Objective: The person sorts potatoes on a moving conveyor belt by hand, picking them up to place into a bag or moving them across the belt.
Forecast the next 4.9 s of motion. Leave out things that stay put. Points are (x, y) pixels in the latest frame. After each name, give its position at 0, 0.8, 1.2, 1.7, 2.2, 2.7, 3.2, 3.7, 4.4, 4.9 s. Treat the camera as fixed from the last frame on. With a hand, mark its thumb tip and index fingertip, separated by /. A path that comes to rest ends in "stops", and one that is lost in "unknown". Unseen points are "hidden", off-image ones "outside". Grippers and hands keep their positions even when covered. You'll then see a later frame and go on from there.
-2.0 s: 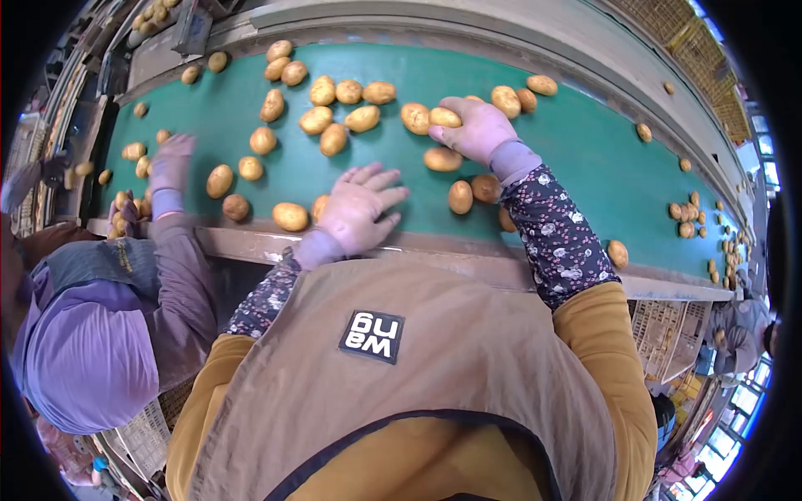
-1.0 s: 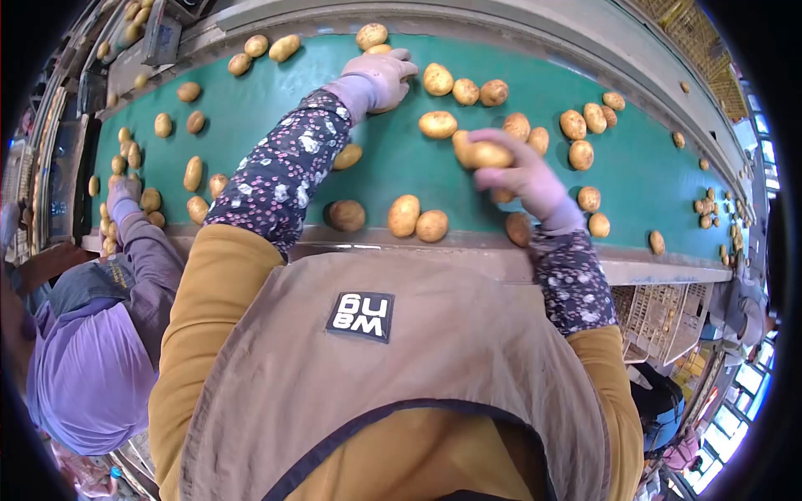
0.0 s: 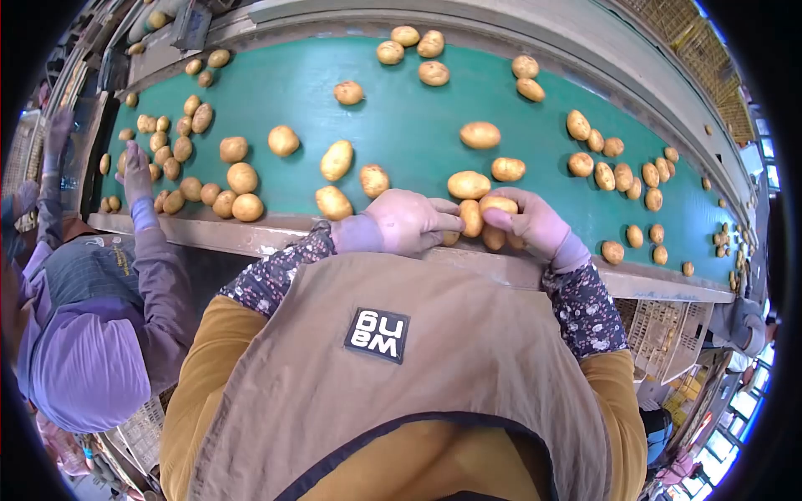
oblong yellow potato: (499, 205) (467, 81) (446, 130) (474, 161) (593, 193) (627, 206) (563, 353) hidden hidden hidden
round golden potato: hidden hidden (471, 166) (478, 202) (585, 220) (614, 235) (556, 369) hidden hidden hidden
round brown potato: (449, 234) (461, 233) (458, 191) (445, 181) (573, 205) (591, 208) (536, 354) hidden hidden hidden
left hand: (437, 239)/(463, 228) (417, 234)/(438, 222) (338, 215)/(348, 195) (452, 198)/(446, 136) (336, 103)/(340, 83) (464, 182)/(487, 160) (518, 205)/(543, 193) (520, 255)/(537, 234) (422, 223)/(432, 202) (407, 214)/(414, 191)
right hand: (485, 217)/(485, 208) (453, 91)/(459, 68) (438, 135)/(431, 135) (488, 155)/(443, 148) (581, 187)/(584, 180) (642, 202)/(614, 180) (574, 350)/(560, 343) (629, 285)/(625, 262) (505, 89)/(506, 69) (495, 114)/(493, 90)

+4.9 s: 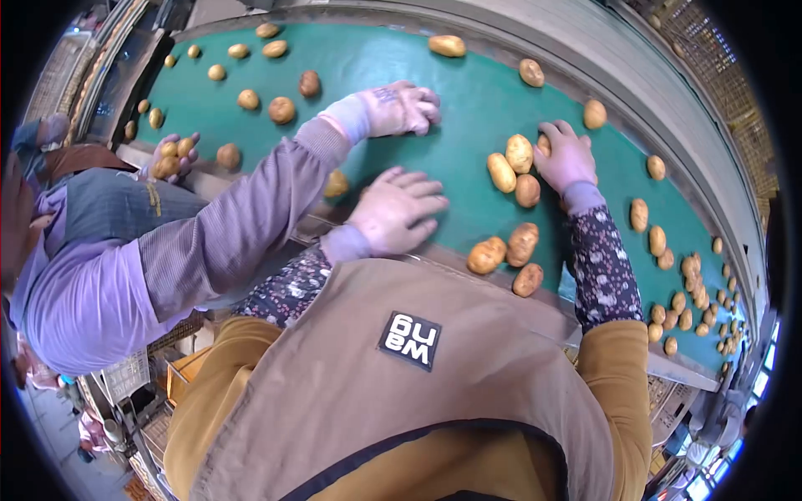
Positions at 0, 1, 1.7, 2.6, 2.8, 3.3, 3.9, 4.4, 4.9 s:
oval yellow potato: hidden (324, 57) (324, 57) (435, 162) (410, 183) (463, 216) (516, 221) (521, 217) hidden
left hand: (428, 225)/(441, 205) (426, 214)/(441, 173) (401, 82)/(404, 54) (457, 160)/(452, 160) (430, 166)/(429, 172) (439, 204)/(448, 169) (373, 76)/(360, 57) (457, 189)/(482, 178) (424, 226)/(430, 213)
right hand: (536, 149)/(540, 126) (449, 199)/(441, 159) (616, 190)/(626, 177) (514, 195)/(500, 164) (491, 204)/(478, 173) (547, 184)/(554, 164) (501, 219)/(502, 211) (507, 216)/(503, 202) (407, 150)/(395, 125)

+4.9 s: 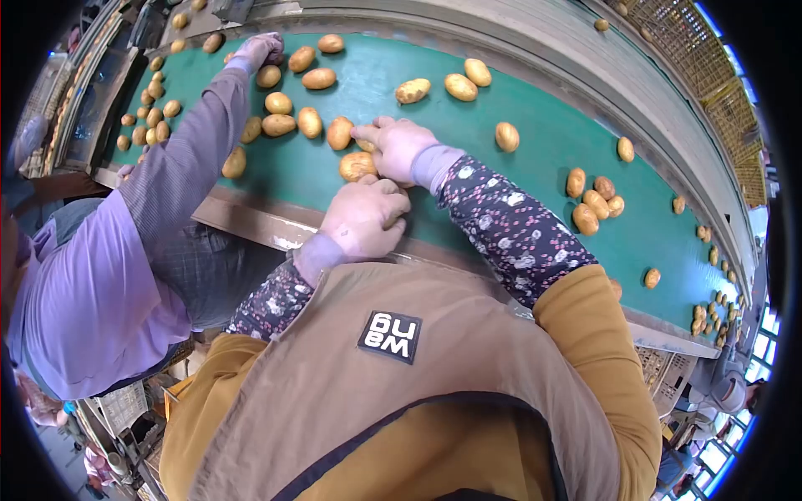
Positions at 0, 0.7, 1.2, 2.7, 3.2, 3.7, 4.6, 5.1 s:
oval tan potato: hidden (430, 196) (422, 166) (491, 57) hidden hidden hidden hidden
round tan potato: hidden hidden hidden (361, 189) (353, 163) hidden hidden hidden
round brown potato: hidden hidden hidden hidden hidden hidden (400, 171) (457, 169)
left hand: (398, 224)/(402, 211) (415, 203)/(427, 188) (410, 185)/(423, 132) (354, 219)/(370, 188) (357, 160)/(353, 134) (387, 227)/(407, 213) (362, 214)/(375, 205) (401, 193)/(436, 173)
right hand: (376, 152)/(363, 129) (472, 142)/(466, 114) (433, 188)/(420, 166) (494, 61)/(482, 53) (367, 166)/(366, 144) (497, 114)/(509, 102) (504, 125)/(505, 116) (460, 171)/(460, 148)

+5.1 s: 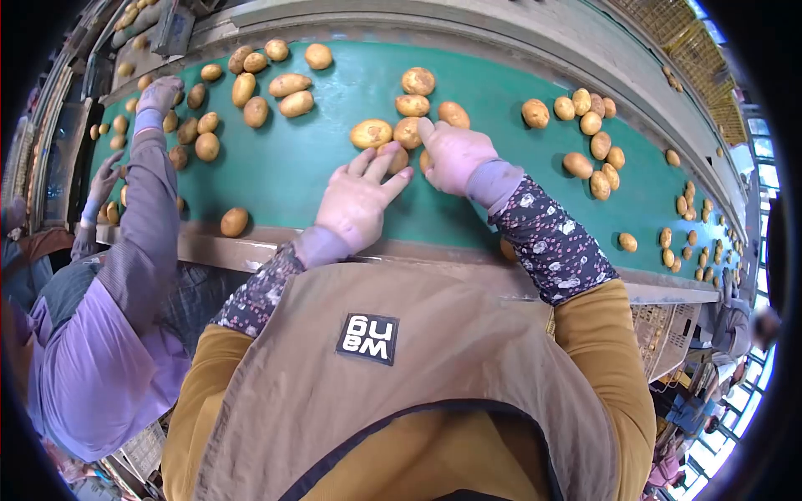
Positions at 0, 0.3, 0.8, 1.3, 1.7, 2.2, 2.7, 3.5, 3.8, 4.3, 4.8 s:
round brown potato: (430, 162) (446, 171) (478, 97) (406, 135) (508, 14) hidden hidden hidden hidden hidden hidden
handful of golden potatoes: hidden hidden hidden hidden hidden (453, 170) (527, 121) (608, 333) (503, 353) hidden hidden
left hand: (373, 199)/(407, 171) (400, 175)/(418, 160) (353, 211)/(366, 195) (339, 212)/(347, 192) (338, 239)/(353, 199) (353, 203)/(364, 181) (363, 180)/(380, 155) (418, 187)/(438, 168) (433, 189)/(456, 172) (398, 195)/(410, 170) (396, 226)/(410, 199)
right hand: (433, 163)/(429, 138) (453, 187)/(448, 168) (470, 115)/(483, 81) (417, 150)/(403, 123) outside (443, 183)/(444, 161) (511, 126)/(512, 103) (629, 334)/(623, 303) (531, 348)/(523, 350) (614, 213)/(633, 192) (589, 188)/(598, 150)

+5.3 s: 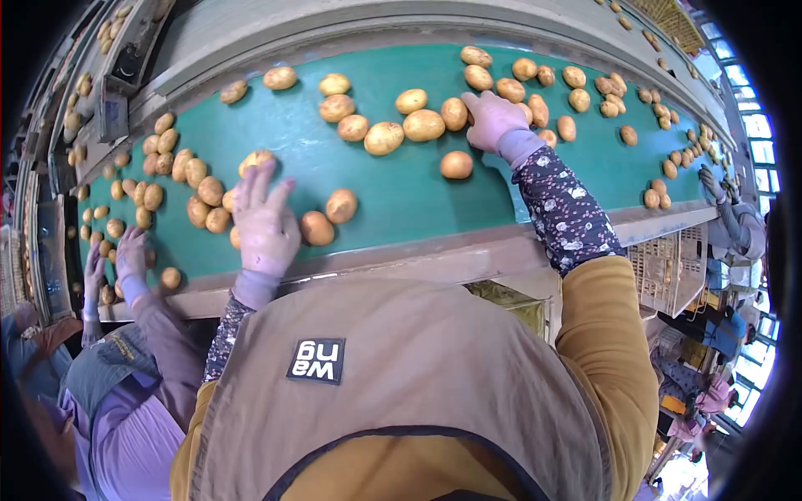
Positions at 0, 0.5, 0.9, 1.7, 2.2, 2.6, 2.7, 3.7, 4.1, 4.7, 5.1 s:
small golden potato: (455, 114) (479, 127) hidden hidden hidden hidden hidden hidden hidden hidden hidden
oblong tan potato: hidden (250, 197) (250, 197) (250, 197) (441, 130) hidden hidden hidden hidden hidden hidden
left hand: (286, 211)/(291, 181) (345, 245)/(356, 230) (326, 240)/(341, 231) (329, 240)/(336, 194) (308, 227)/(317, 189) (328, 251)/(334, 220) (328, 252)/(334, 222) (272, 247)/(280, 231) (290, 252)/(296, 228) (276, 249)/(278, 227) (311, 281)/(316, 255)
right hand: (475, 131)/(469, 108) (482, 140)/(473, 112) (544, 32)/(535, 33) (476, 128)/(476, 106) (445, 149)/(454, 128) (469, 7)/(467, 2) (449, 33)/(459, 18) (404, 164)/(396, 138) (369, 147)/(358, 116) (428, 87)/(445, 80) (378, 168)/(376, 157)

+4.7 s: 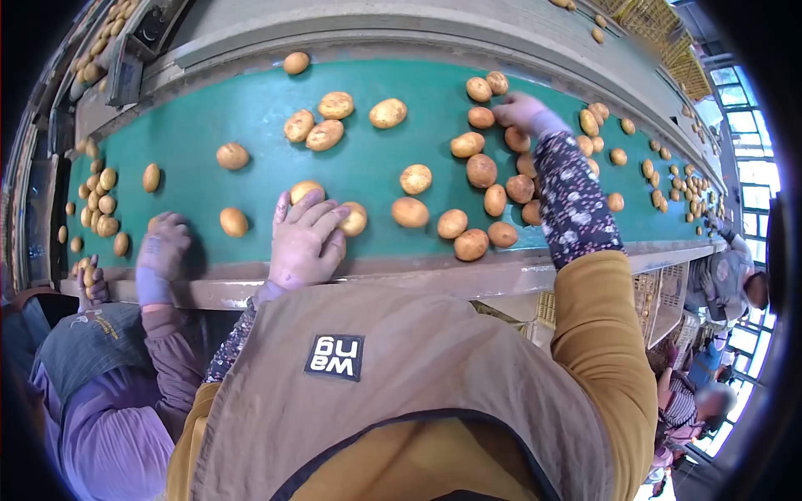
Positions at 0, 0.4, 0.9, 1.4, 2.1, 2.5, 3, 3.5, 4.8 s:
left hand: (337, 237)/(346, 214) (370, 275)/(383, 249) (591, 296)/(607, 279) (505, 280)/(514, 259) (448, 243)/(467, 226) (419, 239)/(433, 227) (421, 255)/(427, 229) (462, 244)/(469, 221) (457, 237)/(470, 229)
right hand: (493, 109)/(503, 105) (452, 175)/(448, 164) (655, 240)/(661, 221) (588, 257)/(600, 220) (582, 162)/(582, 146) (492, 162)/(484, 136) (466, 182)/(447, 147) (458, 119)/(441, 101) (539, 238)/(529, 221)

